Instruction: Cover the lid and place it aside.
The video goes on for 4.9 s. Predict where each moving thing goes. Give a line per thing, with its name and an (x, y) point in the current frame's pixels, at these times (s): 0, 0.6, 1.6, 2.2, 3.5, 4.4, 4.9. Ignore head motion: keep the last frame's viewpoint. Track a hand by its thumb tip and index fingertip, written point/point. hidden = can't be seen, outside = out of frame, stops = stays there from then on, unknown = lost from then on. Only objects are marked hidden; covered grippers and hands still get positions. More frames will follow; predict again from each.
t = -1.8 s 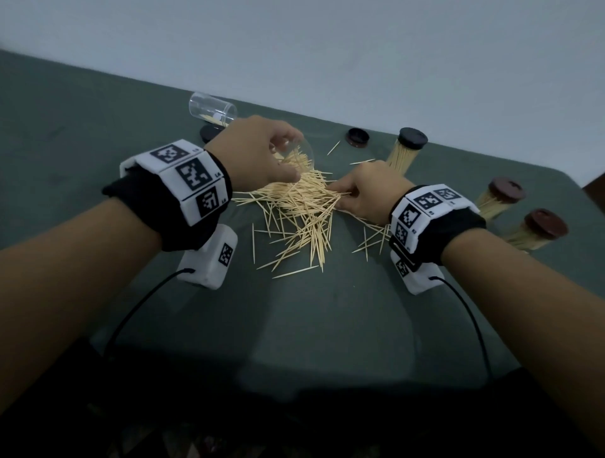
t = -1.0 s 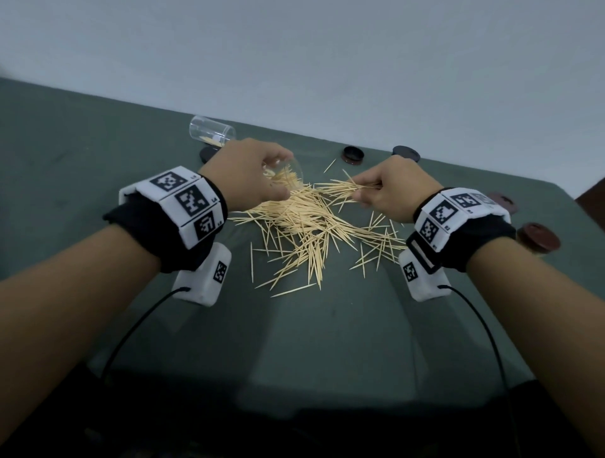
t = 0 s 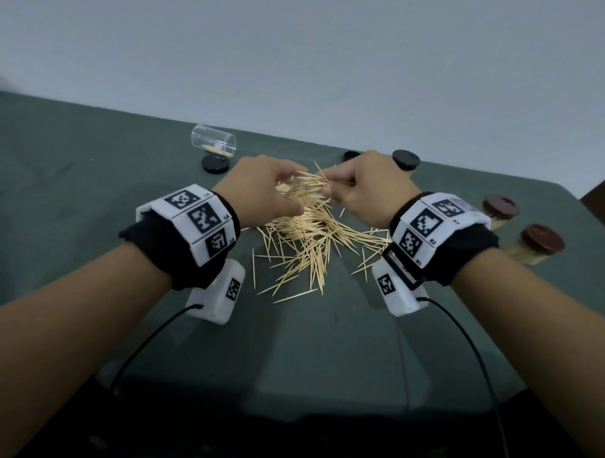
clear plastic toothpick jar: (291, 188) (290, 187) (287, 185) (284, 185) (291, 187) (298, 191) (316, 197)
left hand: (306, 209)/(310, 173) (304, 208)/(303, 169) (304, 207)/(299, 170) (301, 203)/(296, 166) (312, 209)/(308, 173) (319, 208)/(313, 168) (331, 219)/(328, 182)
right hand: (323, 186)/(308, 179) (322, 194)/(304, 194) (320, 188)/(313, 189) (315, 191)/(312, 172) (311, 187)/(312, 177) (338, 188)/(306, 181) (406, 269)/(402, 215)

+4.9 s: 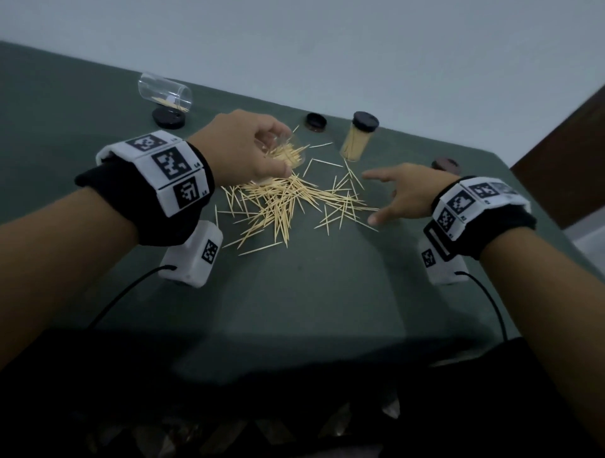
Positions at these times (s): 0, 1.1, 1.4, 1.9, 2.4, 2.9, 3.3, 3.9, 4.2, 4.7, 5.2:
clear plastic toothpick jar: (281, 151) (273, 148) (272, 146) (259, 133) (262, 136) (260, 135) (255, 132) (222, 125) (244, 131) (263, 144) (270, 148)
pile of loose toothpicks: (282, 196) (282, 196) (279, 189) (252, 178) (263, 180) (275, 182) (257, 178) (234, 166) (246, 176) (283, 186) (281, 185)
left hand: (297, 172)/(293, 136) (288, 167)/(286, 131) (287, 163)/(284, 128) (275, 152)/(270, 118) (277, 156)/(272, 121) (276, 155)/(270, 121) (270, 152)/(264, 116) (234, 144)/(224, 106) (256, 150)/(248, 112) (274, 165)/(271, 129) (281, 170)/(281, 131)
right hand: (366, 223)/(363, 174) (339, 162)/(316, 164) (319, 171)/(298, 177) (255, 249)/(241, 220) (298, 204)/(298, 203) (325, 226)/(324, 182) (283, 209)/(273, 187) (224, 229)/(225, 226) (280, 202)/(281, 202) (331, 233)/(328, 165) (306, 205)/(301, 166)

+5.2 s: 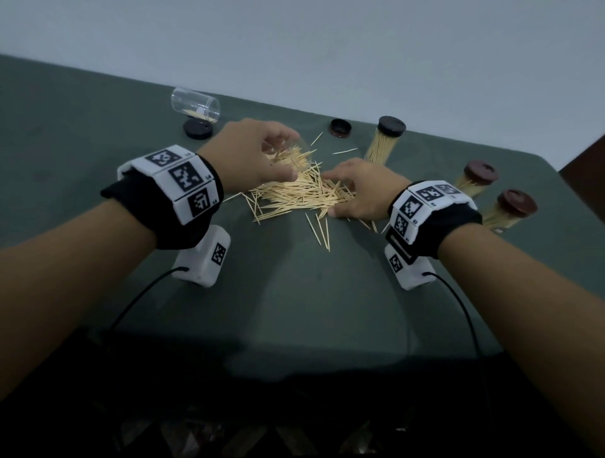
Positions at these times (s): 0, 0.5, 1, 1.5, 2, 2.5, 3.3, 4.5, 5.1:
clear plastic toothpick jar: (289, 156) (287, 152) (285, 152) (284, 151) (276, 148) (265, 152) (283, 162) stops
pile of loose toothpicks: (301, 192) (297, 188) (294, 188) (291, 186) stops
small bunch of toothpicks: hidden hidden hidden (315, 189) (322, 177) (327, 158) (300, 161) (291, 162) (295, 160)
left hand: (300, 177)/(301, 138) (296, 173)/(296, 136) (297, 172)/(298, 138) (295, 171)/(293, 135) (288, 168)/(287, 133) (273, 170)/(274, 132) (294, 184)/(303, 150) (292, 182)/(294, 144) (298, 179)/(297, 145)
right hand: (326, 212)/(322, 173) (323, 204)/(323, 186) (327, 207)/(321, 175) (323, 193)/(311, 185) (335, 186)/(326, 170) (339, 162)/(332, 151) (309, 165)/(296, 154) (298, 165)/(292, 162) (304, 161)/(299, 148)

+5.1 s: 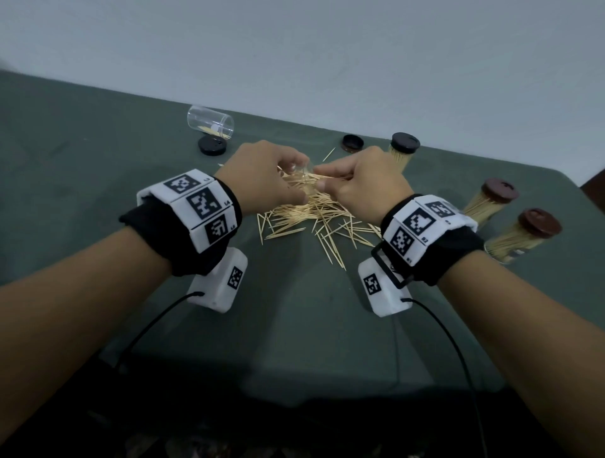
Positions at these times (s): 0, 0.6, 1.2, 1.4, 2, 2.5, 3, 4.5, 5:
clear plastic toothpick jar: (296, 178) (297, 179) (298, 177) (291, 169) (291, 172) (291, 179) (295, 173) (275, 156) (271, 154)
pile of loose toothpicks: (304, 213) (304, 213) (304, 213) (304, 213) (304, 213) (304, 213) (304, 213) (276, 198) (279, 195)
left hand: (311, 198)/(310, 163) (314, 197)/(313, 165) (318, 199)/(319, 166) (308, 185)/(303, 152) (307, 188)/(302, 153) (308, 199)/(309, 168) (308, 194)/(302, 162) (287, 177)/(282, 142) (284, 172)/(278, 138)
right hand: (316, 179)/(312, 166) (318, 181)/(306, 172) (320, 175)/(310, 165) (322, 166)/(312, 154) (312, 162)/(307, 173) (323, 177)/(302, 172) (333, 286)/(330, 271) (306, 206)/(296, 188) (311, 213)/(309, 191)

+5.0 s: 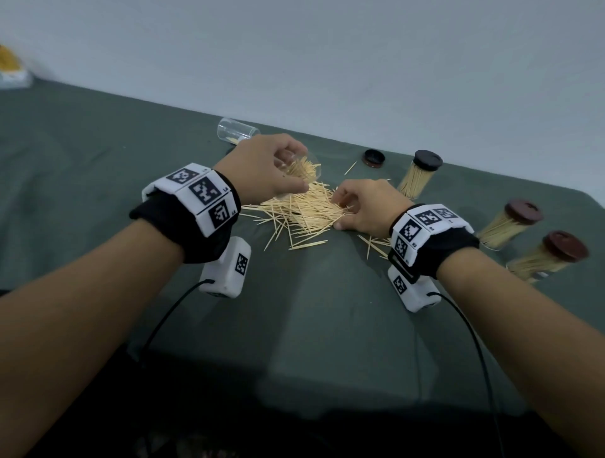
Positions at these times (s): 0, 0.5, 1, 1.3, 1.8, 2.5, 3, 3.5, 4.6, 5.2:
clear plastic toothpick jar: (300, 169) (297, 170) (287, 171) (285, 177) (292, 176) (294, 180) (294, 176) (297, 178) (301, 179) (307, 182)
pile of loose toothpicks: (306, 209) (318, 215) stops
small bunch of toothpicks: hidden (330, 202) (343, 184) (338, 172) (322, 178) (314, 183) stops
left hand: (312, 186)/(306, 154) (309, 187)/(304, 154) (295, 188)/(297, 154) (294, 194)/(298, 159) (301, 194)/(303, 159) (302, 199)/(305, 163) (308, 195)/(307, 161) (308, 196)/(307, 162) (316, 198)/(313, 166) (325, 201)/(323, 167)
right hand: (333, 226)/(332, 204) (343, 208)/(333, 200) (358, 186)/(347, 183) (356, 176)/(342, 173) (338, 184)/(323, 183) (324, 185)/(315, 172) (327, 187)/(317, 179) (321, 185)/(318, 176) (328, 182)/(316, 166) (328, 173)/(321, 167)

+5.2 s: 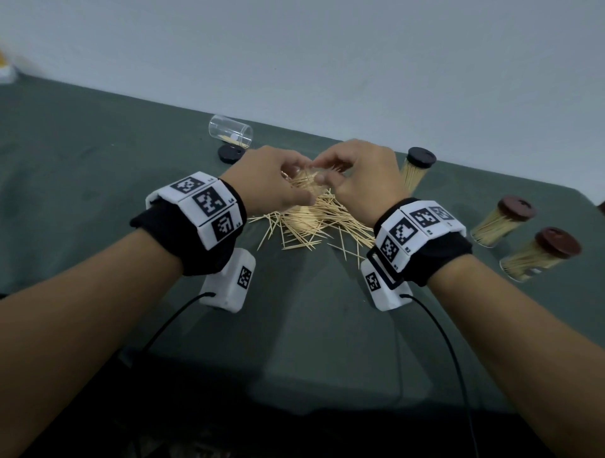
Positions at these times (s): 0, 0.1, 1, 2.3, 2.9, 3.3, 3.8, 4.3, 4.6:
clear plastic toothpick jar: (300, 178) (297, 175) (294, 171) (304, 171) (302, 168) (313, 181) (289, 162) (267, 159) (269, 163)
pile of loose toothpicks: (307, 218) (307, 218) (307, 218) (307, 218) (307, 218) (307, 218) (307, 218) (263, 200) (260, 199)
left hand: (318, 198)/(315, 164) (315, 193)/(309, 159) (312, 187)/(305, 156) (318, 191)/(318, 154) (314, 190)/(315, 148) (323, 202)/(332, 164) (295, 186)/(295, 145) (271, 181)/(268, 143) (272, 184)/(272, 147)
right hand: (321, 170)/(313, 163) (332, 156)/(317, 152) (320, 176)/(313, 169) (353, 184)/(316, 155) (353, 180)/(317, 166) (337, 204)/(310, 181) (309, 219)/(318, 168) (305, 215)/(300, 198) (300, 220)/(304, 193)

